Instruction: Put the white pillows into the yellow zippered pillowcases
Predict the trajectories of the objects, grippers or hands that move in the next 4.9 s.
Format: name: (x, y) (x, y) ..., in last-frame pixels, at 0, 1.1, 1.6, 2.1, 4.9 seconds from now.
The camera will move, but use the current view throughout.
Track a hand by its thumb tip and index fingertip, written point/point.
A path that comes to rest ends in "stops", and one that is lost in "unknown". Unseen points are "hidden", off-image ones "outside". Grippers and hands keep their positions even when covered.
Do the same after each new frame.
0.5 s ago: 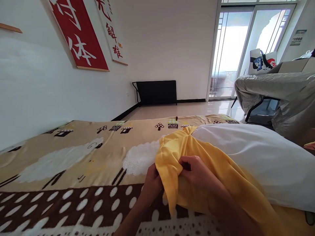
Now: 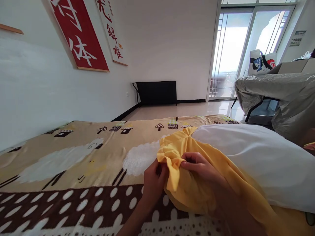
yellow pillowcase: (204, 157) (209, 159) (206, 158) (204, 158) (175, 171)
white pillow: (258, 161) (258, 161) (258, 161) (258, 161) (245, 205)
left hand: (167, 166)/(166, 171) (168, 172)/(167, 171) (170, 170)/(170, 170) (172, 171)/(171, 175) (127, 160)/(131, 154)
right hand: (180, 164)/(184, 168) (183, 155)/(186, 162) (178, 178)/(183, 182) (188, 188)/(195, 196) (184, 140)/(187, 138)

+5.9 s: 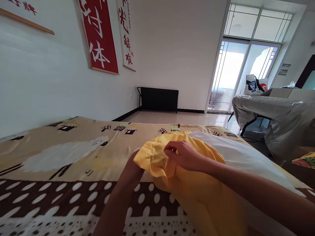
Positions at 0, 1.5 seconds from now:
yellow pillowcase: (190, 182) (190, 175)
right hand: (169, 152)/(169, 156) (156, 153)/(164, 154)

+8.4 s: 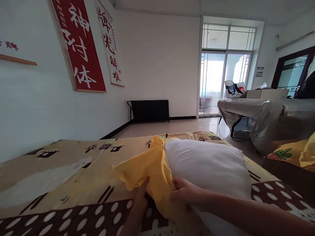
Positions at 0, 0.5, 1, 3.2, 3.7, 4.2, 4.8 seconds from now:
yellow pillowcase: (154, 174) (155, 173) (151, 171) (158, 178) (163, 178) (158, 179) (163, 182)
white pillow: (207, 172) (199, 170) (192, 167) (188, 176) (189, 177) (185, 178) (180, 177)
right hand: (172, 197)/(167, 190) (197, 143)/(194, 140) (192, 140)/(194, 145) (155, 140)/(162, 144) (153, 140)/(167, 146) (148, 148)/(164, 152) (144, 153)/(159, 155)

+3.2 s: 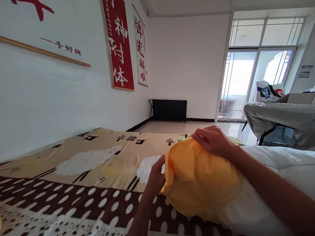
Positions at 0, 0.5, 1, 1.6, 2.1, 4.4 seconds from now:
yellow pillowcase: (199, 178) (206, 180) (198, 180) (206, 185) (204, 183) (186, 172)
white pillow: (256, 187) (263, 190) (261, 189) (248, 187) (252, 186) (253, 172)
right hand: (195, 136)/(199, 142) (195, 136)/(209, 145) (191, 144)/(206, 151) (185, 148)/(198, 154) (185, 149)/(198, 154) (223, 148)/(216, 144)

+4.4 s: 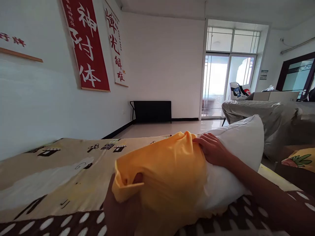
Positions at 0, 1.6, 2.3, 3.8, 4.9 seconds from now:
yellow pillowcase: (165, 178) (178, 166) (169, 184) (173, 162) (159, 194)
white pillow: (226, 167) (231, 163) (214, 164) stops
right hand: (201, 147)/(194, 144) (215, 135)/(209, 131) (150, 170)/(141, 146) (147, 184)/(147, 187) (150, 163)/(148, 161)

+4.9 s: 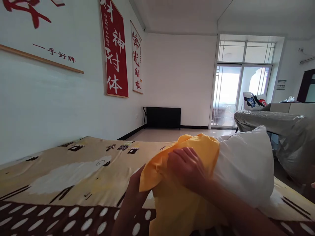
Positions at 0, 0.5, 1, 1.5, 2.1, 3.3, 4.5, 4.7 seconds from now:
yellow pillowcase: (180, 193) (177, 186) (176, 191) (176, 191) (177, 188) (176, 193) (177, 197) (180, 198)
right hand: (172, 163)/(169, 161) (184, 149)/(182, 152) (189, 158)/(185, 160) (189, 157)/(184, 160) (172, 147)/(170, 146) (158, 152)/(160, 156) (156, 167)/(161, 170) (152, 171)/(155, 173)

